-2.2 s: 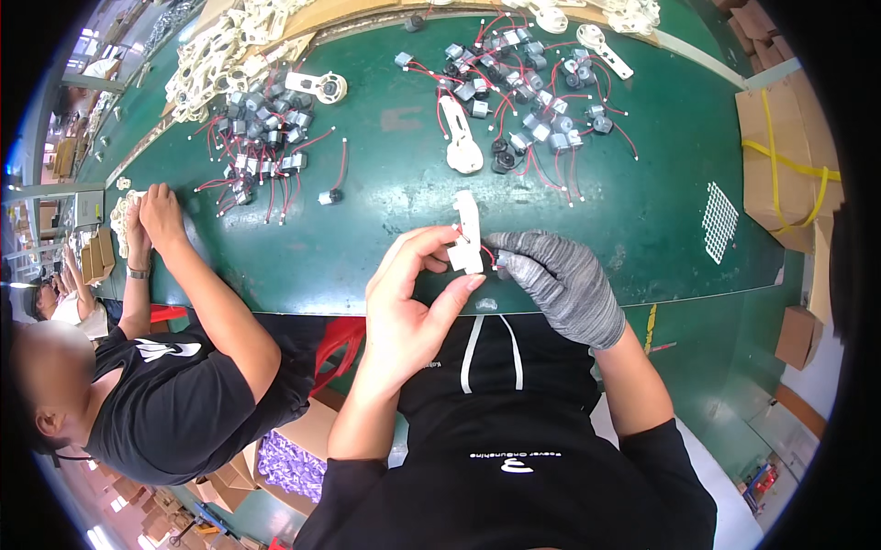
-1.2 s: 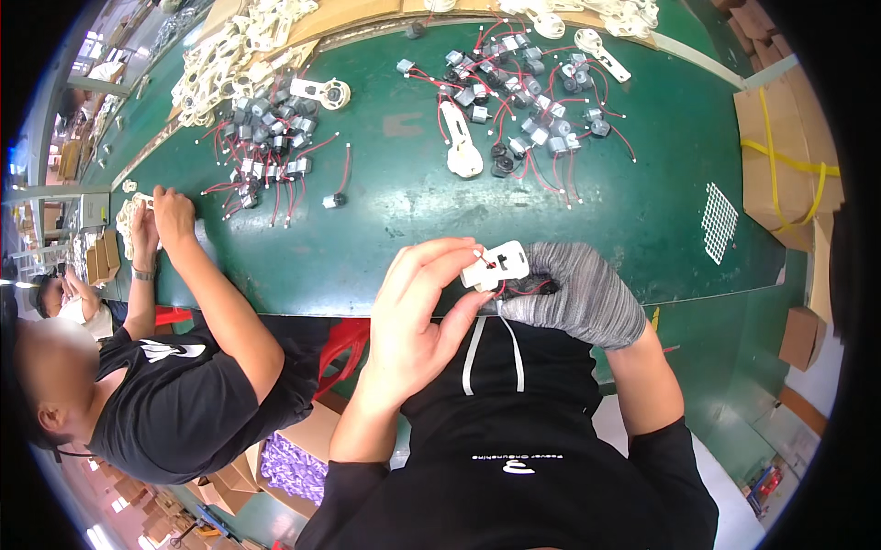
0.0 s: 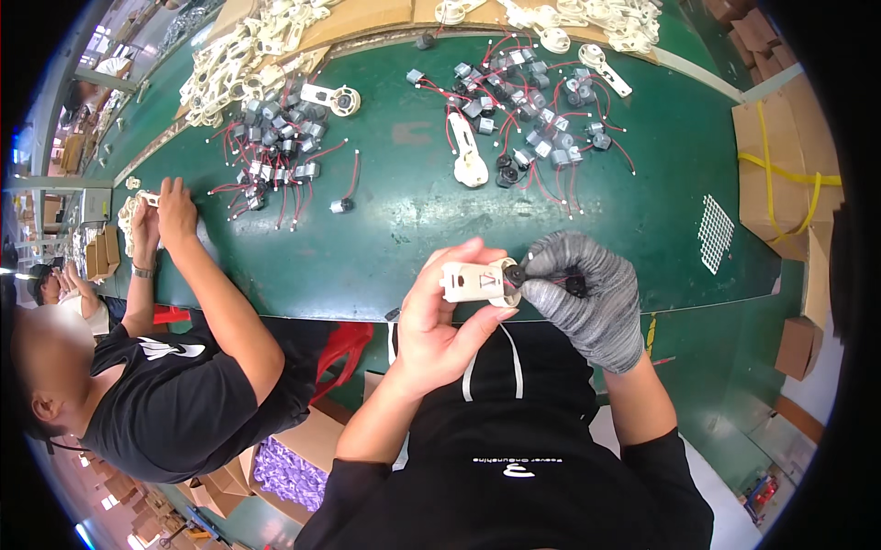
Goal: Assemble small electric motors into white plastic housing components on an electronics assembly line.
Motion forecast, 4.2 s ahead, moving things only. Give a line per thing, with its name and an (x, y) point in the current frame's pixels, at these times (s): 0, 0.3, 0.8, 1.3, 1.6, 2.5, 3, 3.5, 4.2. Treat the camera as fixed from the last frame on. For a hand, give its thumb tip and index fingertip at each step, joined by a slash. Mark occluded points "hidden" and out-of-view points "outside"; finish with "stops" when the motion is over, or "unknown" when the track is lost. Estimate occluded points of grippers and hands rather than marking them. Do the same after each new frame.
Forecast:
white plastic housing: (479, 282) (484, 294) (465, 298) (477, 294) (450, 295) (505, 299) (499, 293) (502, 288) (515, 285)
small motor with red wire: (515, 275) (520, 286) (498, 286) (496, 282) (484, 280) (531, 289) (529, 284) (532, 278) hidden
small motor with red wire: (575, 285) (575, 291) (566, 323) (561, 296) (558, 281) hidden hidden (557, 292) (544, 292)
left hand: (507, 315)/(464, 235) (509, 315)/(497, 266) (499, 313)/(475, 270) (494, 293)/(491, 264) (487, 302)/(466, 270) (506, 332)/(495, 301) (500, 319)/(488, 287) (503, 315)/(495, 277) (500, 325)/(517, 307)
right hand: (524, 292)/(535, 269) (523, 303)/(525, 271) (512, 307)/(517, 285) (512, 317)/(502, 274) (537, 290)/(538, 248) (514, 306)/(500, 276) (521, 285)/(507, 271) (519, 280)/(521, 255) (513, 301)/(513, 265)

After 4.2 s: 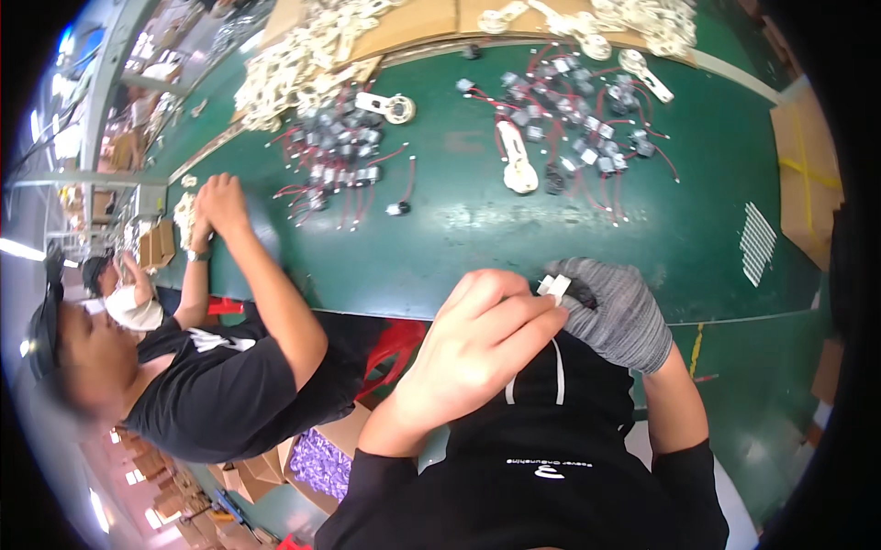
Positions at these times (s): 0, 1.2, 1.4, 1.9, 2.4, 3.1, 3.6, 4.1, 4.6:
white plastic housing: (516, 158) (531, 256) (530, 256) (525, 253) (520, 261) (520, 265) (515, 266) (544, 273) (549, 276)
small motor with red wire: (584, 296) (605, 285) (600, 296) (597, 283) (562, 269) (540, 262) hidden hidden hidden
left hand: (539, 327)/(554, 308) (543, 294)/(536, 265) (548, 300)/(545, 275) (519, 278)/(524, 259) (506, 280)/(515, 246) (514, 286)/(513, 254) (509, 287)/(505, 263) (529, 296)/(519, 270) (534, 299)/(527, 275)
right hand: (553, 303)/(555, 268) (594, 284)/(587, 246) (587, 295)/(579, 252) (579, 283)/(582, 270) (563, 280)/(569, 271) (549, 280)/(539, 250) (547, 274)/(537, 253) (569, 269)/(566, 254) (579, 284)/(567, 263)

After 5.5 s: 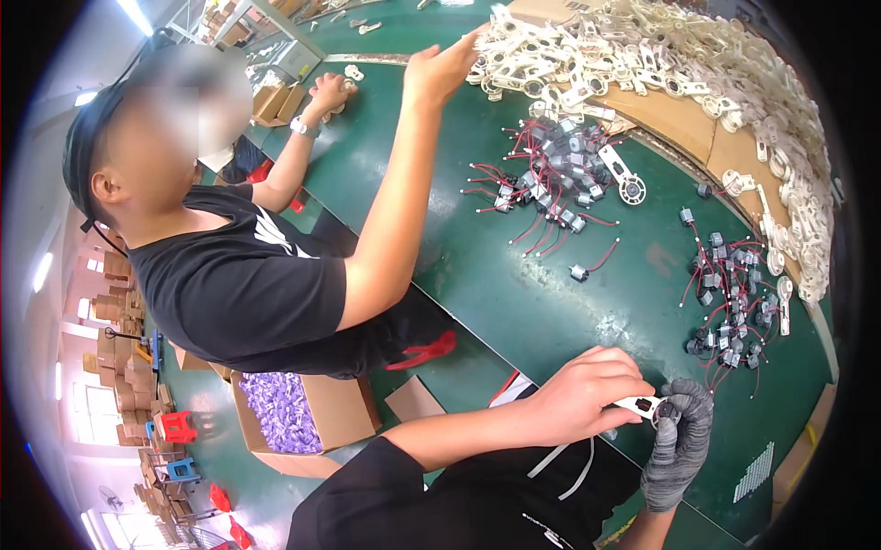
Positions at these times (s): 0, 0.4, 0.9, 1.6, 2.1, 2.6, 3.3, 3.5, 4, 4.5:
white plastic housing: (644, 407) (648, 405) (660, 415) (635, 398) (644, 403) (639, 404) (632, 406) (644, 407) (642, 295) (659, 161)
small motor with red wire: (666, 411) (666, 407) (656, 405) (642, 402) (650, 409) (646, 407) (641, 407) (645, 408) (662, 293) hidden
left hand: (631, 423)/(649, 391) (633, 419)/(648, 386) (641, 429)/(656, 403) (613, 404)/(633, 384) (617, 418)/(636, 400) (611, 415)/(630, 398) (609, 414)/(626, 396) (611, 418)/(632, 407) (627, 313)/(645, 277) (629, 413)/(650, 395)
right hand: (662, 417)/(670, 401) (665, 418)/(676, 395) (672, 411)/(662, 402) (647, 412)/(651, 390) (639, 408)/(653, 396) (637, 407)/(649, 398) (631, 413)/(645, 399) (631, 412)/(644, 401) (639, 418)/(658, 393) (686, 393)/(709, 375)

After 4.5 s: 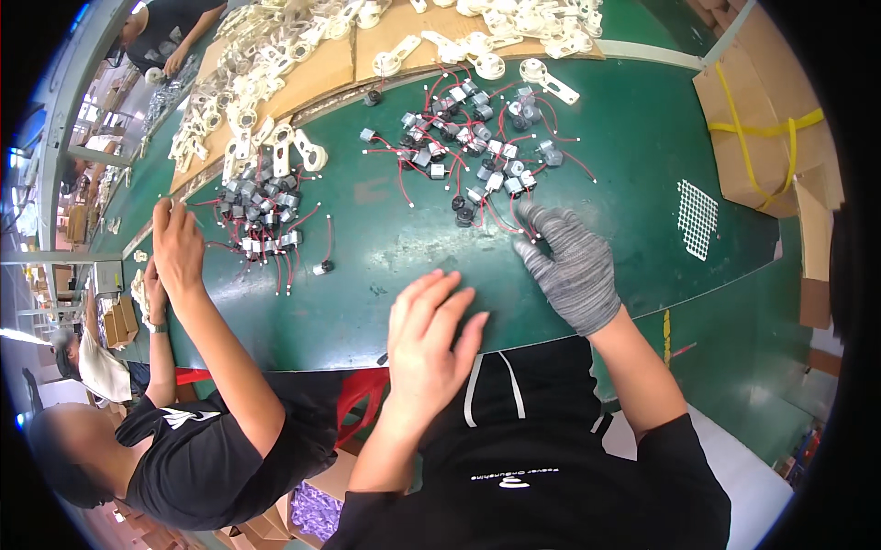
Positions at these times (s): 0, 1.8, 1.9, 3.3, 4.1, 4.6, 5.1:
left hand: (474, 318)/(467, 291) (482, 320)/(487, 303) (486, 320)/(491, 303) (489, 308)/(481, 289) (521, 329)/(509, 313) (498, 287)/(489, 299) (496, 295)/(482, 276)
right hand: (525, 245)/(525, 213) (603, 269)/(603, 246) (604, 268)/(602, 247) (683, 241)/(691, 239) (683, 246)/(691, 245) (739, 279)/(727, 271) (556, 301)/(551, 306)

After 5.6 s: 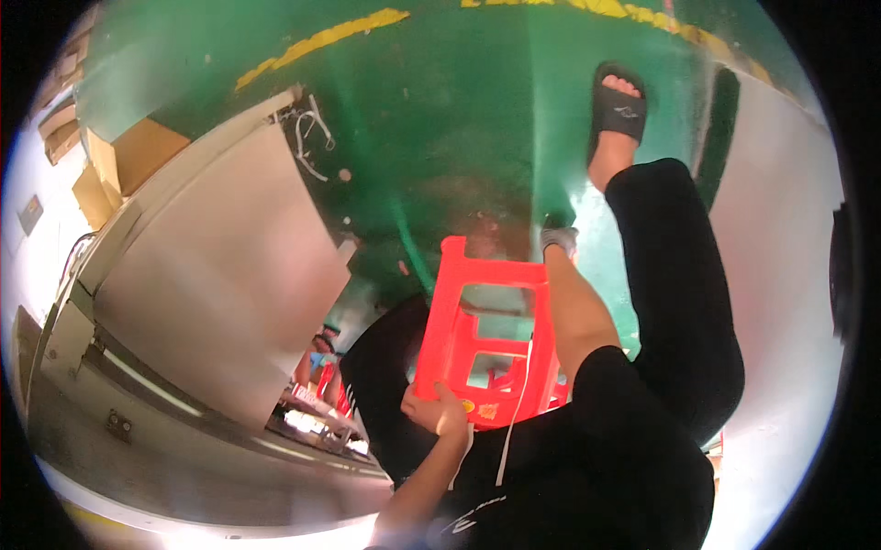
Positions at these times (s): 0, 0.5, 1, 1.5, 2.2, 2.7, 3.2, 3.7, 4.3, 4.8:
bunch of small wired motors: (329, 497) (329, 497) (329, 497) (329, 497) (329, 497) (311, 473) (304, 488) stops
small motor with red wire: hidden hidden (468, 184) (485, 232) hidden hidden hidden hidden hidden hidden
small motor with red wire: hidden hidden hidden hidden hidden hidden hidden (299, 466) (258, 480) (306, 498)
white plastic housing: hidden hidden hidden hidden hidden hidden hidden hidden (308, 500) (363, 497)
left hand: (437, 382)/(415, 384) (439, 379)/(414, 383) (442, 354)/(416, 360) (452, 352)/(415, 349) (422, 524)/(408, 516) (304, 510)/(294, 506) (259, 430)/(246, 424) (260, 428)/(252, 425) (322, 497)/(315, 496) (385, 491)/(359, 495)
right hand: (548, 225)/(567, 229) (508, 216)/(519, 215) (451, 163)/(457, 168) (473, 246)/(454, 184) (342, 498)/(326, 500) (332, 454)/(315, 454) (305, 465)/(298, 455) (264, 464)/(268, 456) (233, 481)/(238, 471) (265, 500)/(260, 468)

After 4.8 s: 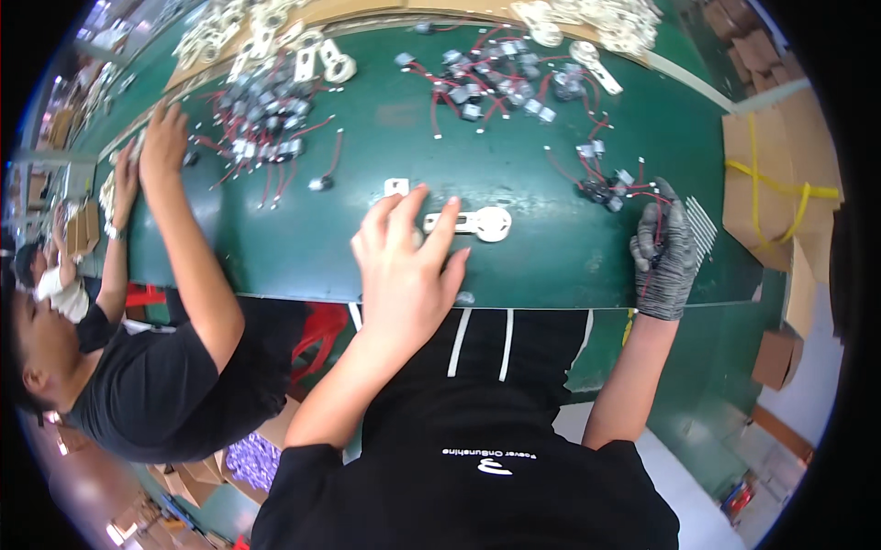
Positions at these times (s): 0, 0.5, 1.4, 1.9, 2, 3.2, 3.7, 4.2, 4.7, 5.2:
small motor with red wire: (655, 247) (685, 246) (556, 221) (548, 246) (550, 253) (528, 263) (507, 245) (527, 265) (515, 257) (525, 270)
white plastic housing: (471, 223) (466, 215) (466, 215) (483, 236) (486, 237) (507, 260) (493, 245) (499, 261) (494, 256) (510, 270)
white plastic housing: (398, 206) (380, 221) stops
left hand: (451, 255)/(454, 206) outside/(476, 518) (468, 293)/(464, 276) (456, 257)/(456, 239) (461, 262)/(461, 240) (481, 280)/(488, 248) (473, 270)/(476, 237) (470, 281)/(480, 245) (467, 277)/(473, 245) (481, 289)/(487, 253)
right hand: (679, 202)/(656, 181) (705, 225)/(693, 204) (539, 236)/(555, 213) (533, 261)/(548, 241) (537, 268)/(551, 246) (519, 286)/(527, 251) (536, 272)/(556, 238) (512, 281)/(529, 266) (510, 273)/(524, 241) (513, 274)/(509, 261)

